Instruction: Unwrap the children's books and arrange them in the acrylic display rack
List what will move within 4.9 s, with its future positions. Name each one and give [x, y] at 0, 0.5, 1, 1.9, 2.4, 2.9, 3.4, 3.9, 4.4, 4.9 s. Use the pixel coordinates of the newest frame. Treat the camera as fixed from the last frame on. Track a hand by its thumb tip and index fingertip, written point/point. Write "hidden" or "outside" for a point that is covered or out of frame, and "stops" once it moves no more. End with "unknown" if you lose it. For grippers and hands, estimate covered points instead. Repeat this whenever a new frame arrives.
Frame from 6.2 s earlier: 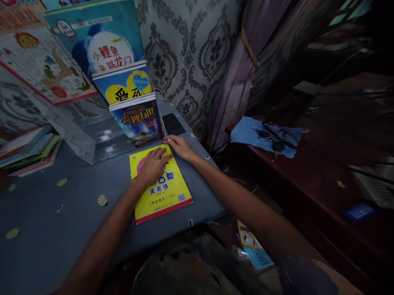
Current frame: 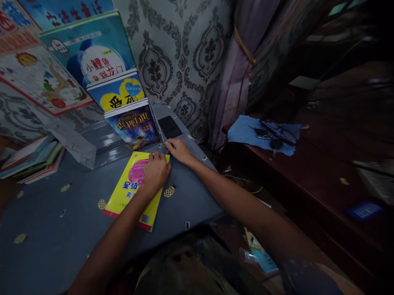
left hand: [168, 161]/[163, 159] [167, 159]/[163, 161] [167, 163]/[167, 157] [165, 160]/[163, 164] [161, 160]/[162, 166] [165, 162]/[164, 163] [165, 163]/[168, 157] [146, 159]/[141, 155] [148, 160]/[150, 155] [163, 165]/[168, 158]
right hand: [165, 142]/[163, 148] [166, 142]/[164, 148] [168, 149]/[165, 153] [172, 143]/[168, 145] [172, 142]/[168, 144] [171, 143]/[167, 146] [169, 149]/[168, 155] stops

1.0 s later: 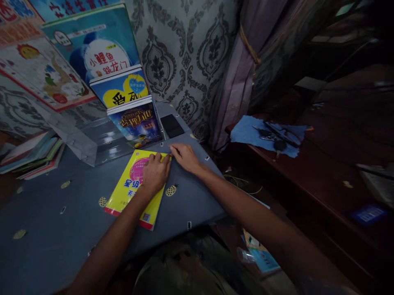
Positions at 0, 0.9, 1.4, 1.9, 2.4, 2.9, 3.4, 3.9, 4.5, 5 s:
left hand: [169, 162]/[168, 156] [167, 159]/[164, 163] [163, 159]/[163, 165] [166, 161]/[165, 162] [167, 162]/[170, 156] [147, 158]/[143, 153] [150, 159]/[151, 153] [165, 164]/[170, 157] [158, 159]/[160, 154] [154, 156]/[158, 150]
right hand: [170, 147]/[167, 152] [174, 142]/[170, 144] [174, 141]/[170, 143] [173, 142]/[169, 144] [171, 148]/[169, 154] [171, 149]/[170, 154] [171, 148]/[169, 155] [170, 149]/[169, 155] [160, 152]/[159, 155] [159, 150]/[154, 151]

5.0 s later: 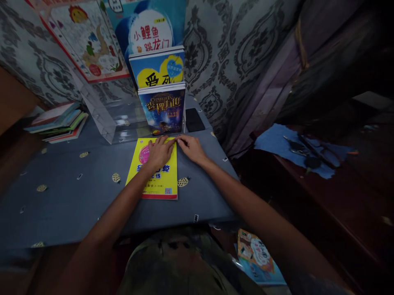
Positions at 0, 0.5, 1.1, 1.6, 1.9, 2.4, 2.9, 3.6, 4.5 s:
left hand: [172, 145]/[175, 140] [173, 147]/[177, 142] [171, 153]/[177, 148] [173, 170]/[178, 164] [175, 187]/[179, 172] [174, 197]/[179, 178] [176, 191]/[180, 182] [175, 192]/[183, 186] [172, 194]/[182, 190]
right hand: [178, 140]/[172, 140] [178, 154]/[171, 153] [179, 152]/[172, 143] [178, 153]/[171, 145] [177, 153]/[170, 149] [176, 153]/[169, 150] [177, 162]/[170, 160] [183, 180]/[175, 180] [184, 183]/[174, 182]

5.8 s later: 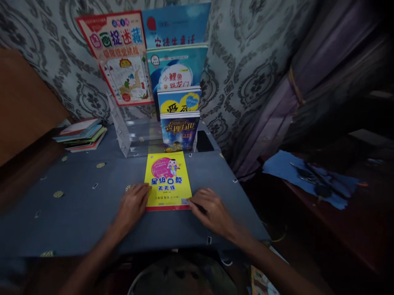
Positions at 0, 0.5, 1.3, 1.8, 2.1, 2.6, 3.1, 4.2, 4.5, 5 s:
yellow math workbook: [167, 179] [166, 180] [160, 183] [151, 188] [144, 182] [137, 179] [105, 131] [90, 31] [94, 35] [99, 40]
left hand: [147, 193]/[153, 188] [154, 170]/[152, 163] [143, 176]/[145, 172] [131, 174]/[136, 168] [125, 174]/[129, 171] [113, 178]/[124, 173] [72, 136]/[86, 131] [64, 40]/[63, 36] [69, 45]/[69, 39] [76, 52]/[75, 44]
right hand: [188, 202]/[185, 205] [168, 187]/[169, 174] [173, 182]/[178, 168] [168, 171]/[165, 162] [162, 170]/[158, 162] [156, 167]/[154, 164] [132, 127]/[137, 129] [126, 27]/[120, 26] [130, 32]/[122, 30] [135, 37]/[128, 38]

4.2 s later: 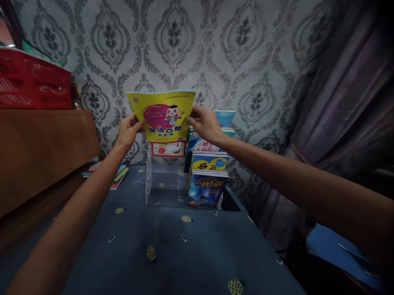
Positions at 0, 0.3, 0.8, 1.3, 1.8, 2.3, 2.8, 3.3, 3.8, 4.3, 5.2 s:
yellow math workbook: [163, 117] [164, 119] [165, 120] [167, 121] [168, 122] [167, 127] [168, 131] stops
left hand: [147, 120]/[144, 117] [148, 122]/[146, 118] [148, 125]/[147, 120] [150, 125]/[151, 119] [154, 122]/[152, 119] [157, 126]/[154, 124] [156, 130]/[157, 124] [156, 129]/[158, 124] [156, 130]/[158, 125] [157, 130]/[158, 127] [157, 129]/[156, 128]
right hand: [186, 119]/[182, 117] [188, 120]/[183, 119] [188, 122]/[184, 122] [188, 117]/[184, 110] [181, 103]/[183, 94] [179, 106]/[179, 99] [189, 111]/[185, 106] [191, 112]/[185, 110] [190, 113]/[185, 112] [189, 110]/[185, 110] [194, 102]/[190, 105]

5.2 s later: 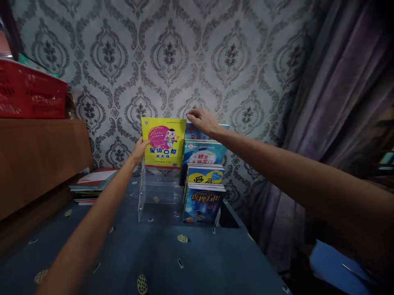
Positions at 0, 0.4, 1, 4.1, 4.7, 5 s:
reddish-brown and white booklet: [96, 177] [96, 177] [95, 178] [98, 211] [109, 235] [110, 236]
left hand: [152, 141]/[151, 139] [138, 145]/[138, 145] [107, 195]/[109, 190] [102, 227]/[105, 225] [107, 215]/[107, 212] [102, 214]/[102, 212]
right hand: [188, 116]/[185, 118] [169, 195]/[159, 195] [146, 281]/[137, 281] outside [163, 289]/outside [166, 278]/outside

